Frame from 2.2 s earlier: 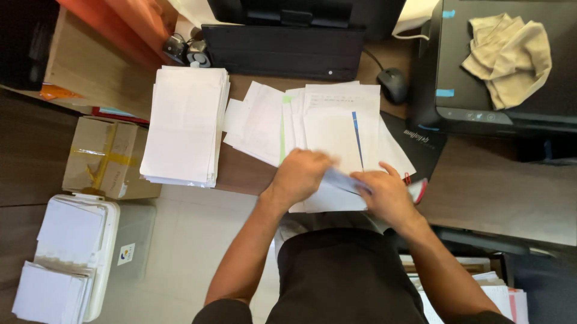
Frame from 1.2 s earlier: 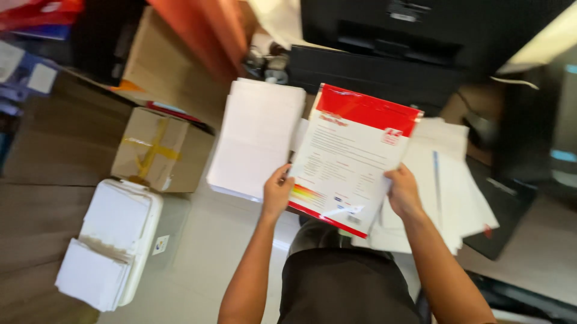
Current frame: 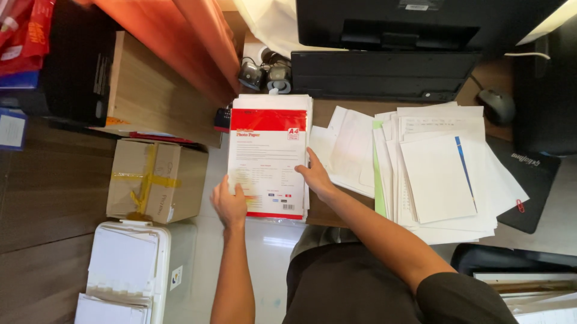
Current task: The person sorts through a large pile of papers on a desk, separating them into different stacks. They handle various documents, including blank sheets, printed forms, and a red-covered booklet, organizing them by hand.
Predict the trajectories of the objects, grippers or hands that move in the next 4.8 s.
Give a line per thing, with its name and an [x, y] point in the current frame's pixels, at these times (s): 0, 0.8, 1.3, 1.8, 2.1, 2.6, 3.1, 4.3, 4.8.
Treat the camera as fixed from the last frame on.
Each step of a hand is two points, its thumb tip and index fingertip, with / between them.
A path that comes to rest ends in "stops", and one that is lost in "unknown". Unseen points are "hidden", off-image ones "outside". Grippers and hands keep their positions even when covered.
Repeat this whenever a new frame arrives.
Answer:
folded white printed sheet: [436, 180] [436, 180] [436, 180] [436, 180] [436, 180] [446, 177] [444, 173] [508, 217] [506, 186]
left hand: [238, 185]/[226, 176] [281, 188]/[267, 173] [275, 182]/[269, 174] [388, 192]/[392, 163] [408, 199]/[414, 169] [438, 218]/[443, 200] [435, 203]/[431, 202] [482, 157]/[472, 154] [462, 134]/[457, 132]
right hand: [296, 167]/[307, 147] [328, 176]/[332, 158] [407, 184]/[401, 174] [477, 192]/[467, 184] [492, 194]/[481, 185] [475, 197]/[474, 182] [485, 200]/[487, 178] [545, 178]/[537, 169] [557, 177]/[553, 175]

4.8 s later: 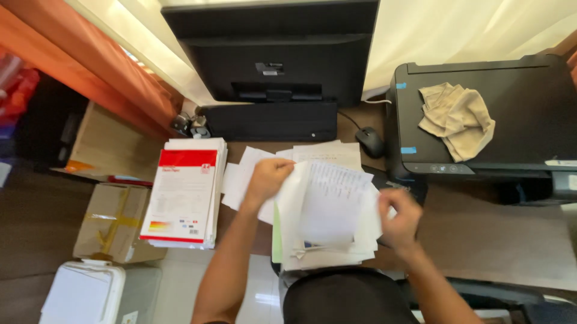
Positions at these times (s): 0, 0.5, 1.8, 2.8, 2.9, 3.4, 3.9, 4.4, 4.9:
folded white printed sheet: [326, 207] [333, 233] [370, 234] [411, 237] [406, 232] [390, 236] [373, 229] [359, 188] [315, 186]
blue ceremony booklet: [314, 244] [314, 244] [295, 204] [241, 184] stops
folded white sheet with seal: hidden hidden hidden [305, 203] [305, 203] [305, 203] [306, 202] [263, 201] [269, 180]
left hand: [292, 167]/[295, 166] [365, 265]/[362, 256] [272, 194]/[265, 192] [232, 183]/[230, 175] [270, 203]/[268, 198] [298, 241]/[301, 229] [291, 225]/[294, 218] [232, 190]/[243, 185] [265, 205]/[262, 188]
right hand: [378, 199]/[377, 198] [362, 222]/[357, 219] [401, 224]/[397, 218] [444, 234]/[442, 228] [437, 233]/[435, 226] [412, 249]/[416, 241] [393, 243]/[398, 233] [359, 221]/[367, 208] [279, 238]/[291, 210]

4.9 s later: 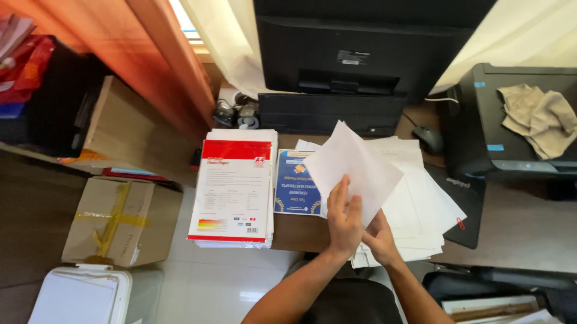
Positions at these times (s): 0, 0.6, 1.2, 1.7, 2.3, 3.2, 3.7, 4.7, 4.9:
folded white sheet with seal: [350, 169] [385, 205] [408, 212] [434, 207] [441, 202] [410, 188] [486, 164] [434, 164] [411, 169]
small white sheet: hidden hidden [346, 191] [366, 195] [369, 196] [418, 220] [498, 195] [449, 200] [426, 203]
small photo card with white back: hidden hidden hidden hidden hidden hidden hidden [359, 203] [326, 191]
left hand: [358, 197]/[349, 178] [353, 205]/[351, 201] [383, 209]/[377, 201] [348, 200]/[329, 180] [341, 195]/[332, 185] [390, 218]/[384, 214] [384, 218]/[376, 195] [338, 201]/[334, 195] [310, 191]/[307, 188]
right hand: [358, 231]/[362, 201] [416, 212]/[412, 202] [429, 213]/[425, 206] [459, 212]/[457, 206] [466, 210]/[464, 205] [436, 215]/[428, 212] [516, 203]/[515, 191] [469, 201]/[467, 192] [444, 205]/[443, 197]

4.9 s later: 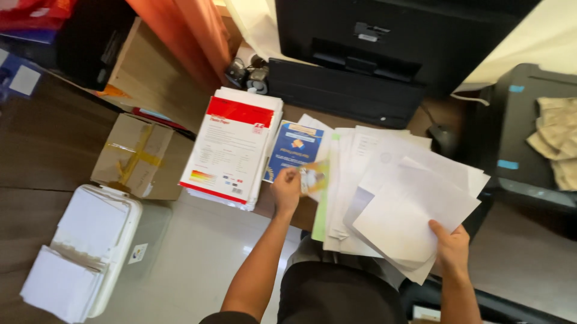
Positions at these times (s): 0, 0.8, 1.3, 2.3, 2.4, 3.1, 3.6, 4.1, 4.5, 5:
folded white sheet with seal: [410, 176] [458, 181] [493, 207] [468, 183] [465, 178] [463, 168] [432, 205] [414, 205] [420, 226] [420, 226]
small white sheet: [415, 214] [445, 217] [472, 243] [451, 217] [447, 213] [449, 204] [417, 231] [368, 229] hidden hidden
small photo card with white back: [313, 178] [284, 158] stops
folded white printed sheet: hidden [362, 197] [362, 197] [326, 162] [324, 159] [320, 161] [363, 178] [370, 179] [388, 174] [403, 207]
left hand: [299, 175]/[298, 172] [299, 178]/[299, 174] [350, 234]/[362, 218] [320, 173]/[314, 175] [317, 170]/[312, 173] [313, 158]/[314, 157] [345, 150]/[355, 133] [347, 157]/[353, 145] [399, 203]/[409, 191] [341, 224]/[323, 193]
right hand: [434, 221]/[436, 213] [461, 239]/[475, 227] [480, 269]/[503, 260] [463, 243]/[480, 232] [460, 239]/[477, 227] [461, 229]/[473, 215] [447, 224]/[465, 208] [425, 207]/[451, 194] [438, 189]/[414, 173] [433, 210]/[444, 203]

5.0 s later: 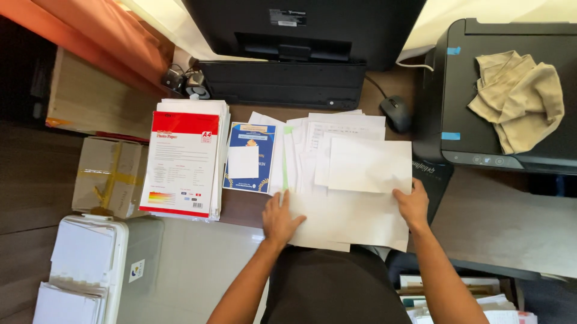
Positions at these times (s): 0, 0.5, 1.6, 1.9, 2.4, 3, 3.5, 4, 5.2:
folded white sheet with seal: [311, 212] [295, 217] [365, 261] [365, 261] [365, 261] [365, 261] hidden hidden hidden
folded white printed sheet: [368, 189] [364, 191] [337, 182] [346, 179] [363, 174] [348, 197] [383, 198] [366, 190] [365, 179]
left hand: [306, 219]/[284, 190] [276, 206]/[274, 203] [304, 179]/[304, 169] [314, 183]/[303, 162] [321, 186]/[327, 175] [312, 168]/[322, 167] [349, 188]/[341, 183] [337, 190]/[324, 179] [323, 179]/[317, 166]
right hand: [394, 189]/[405, 180] [387, 194]/[410, 178] [382, 175]/[349, 160] [385, 177]/[357, 160] [395, 179]/[372, 159] [402, 220]/[395, 186] [407, 204]/[406, 198] [387, 194]/[395, 187] [379, 194]/[379, 186]

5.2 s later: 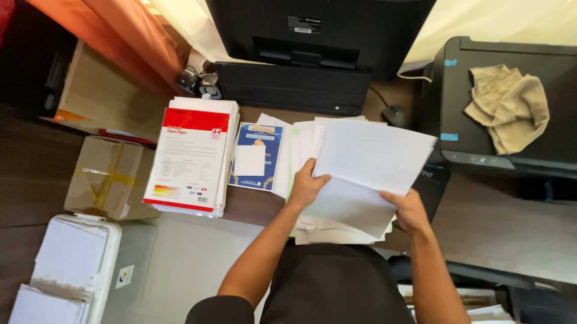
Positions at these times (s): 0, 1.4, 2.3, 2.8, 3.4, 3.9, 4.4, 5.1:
folded white printed sheet: [368, 180] [346, 172] [380, 181] [398, 185] [227, 155] [198, 162] [193, 159] [193, 159]
left hand: [329, 177]/[323, 166] [332, 175]/[321, 167] [334, 191]/[333, 183] [335, 191]/[341, 184] [189, 170]/[183, 153] [165, 173]/[155, 160] [167, 164]/[160, 156] [306, 177]/[300, 149]
right hand: [382, 193]/[382, 187] [348, 193]/[349, 192] [387, 186]/[387, 182] [401, 193]/[403, 187] [254, 161]/[256, 149] [219, 171]/[231, 152] [229, 172]/[244, 158] [344, 209]/[354, 199]

